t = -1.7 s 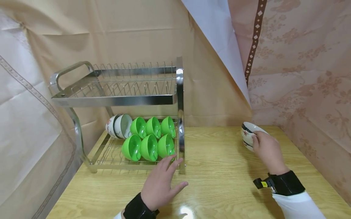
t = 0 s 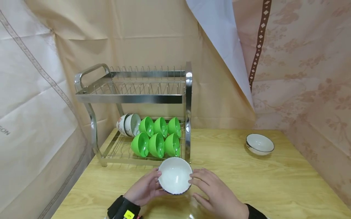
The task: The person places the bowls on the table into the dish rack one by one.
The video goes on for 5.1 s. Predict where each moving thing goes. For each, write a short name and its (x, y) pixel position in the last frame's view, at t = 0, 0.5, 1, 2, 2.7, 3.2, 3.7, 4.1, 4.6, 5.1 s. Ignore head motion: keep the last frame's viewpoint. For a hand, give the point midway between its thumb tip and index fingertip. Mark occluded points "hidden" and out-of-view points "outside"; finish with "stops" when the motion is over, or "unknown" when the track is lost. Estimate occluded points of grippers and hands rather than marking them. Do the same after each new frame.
white floral bowl with dark rim: (175, 176) (129, 165) (116, 150) (127, 139) (125, 142) stops
left hand: (165, 168) (121, 163) (113, 147) (127, 139) (122, 139) (142, 150) (184, 165) (200, 168) stops
right hand: (190, 189) (157, 186) (139, 180) (139, 177) (141, 175) (154, 172) (204, 175) (229, 166) (239, 154) (249, 147)

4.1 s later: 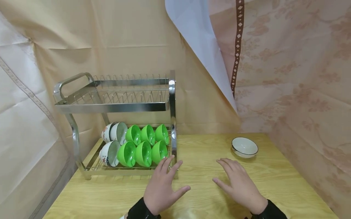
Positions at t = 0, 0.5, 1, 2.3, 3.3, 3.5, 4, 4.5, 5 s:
white floral bowl with dark rim: (245, 148) (245, 148) (243, 145) (215, 156) (185, 175) (184, 176) (166, 184) (117, 176) (88, 162)
left hand: (187, 174) (186, 174) (185, 172) (180, 168) (176, 166) (175, 167) (154, 176) (108, 174) (88, 168)
right hand: (216, 170) (225, 157) (235, 150) (217, 160) (194, 191) (193, 191) (185, 189) (165, 188) (148, 189)

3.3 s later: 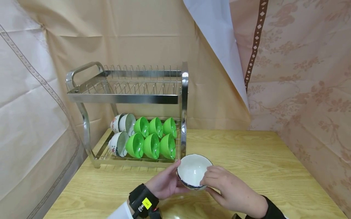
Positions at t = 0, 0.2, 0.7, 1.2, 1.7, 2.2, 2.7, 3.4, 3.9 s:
white floral bowl with dark rim: (195, 172) (194, 172) (175, 179) (126, 169) (99, 153) (100, 144) (106, 139) (111, 141) (111, 141)
left hand: (185, 161) (184, 162) (163, 170) (118, 166) (99, 159) (104, 150) (108, 142) (110, 136) (109, 136)
right hand: (203, 188) (203, 188) (194, 186) (174, 182) (157, 183) stops

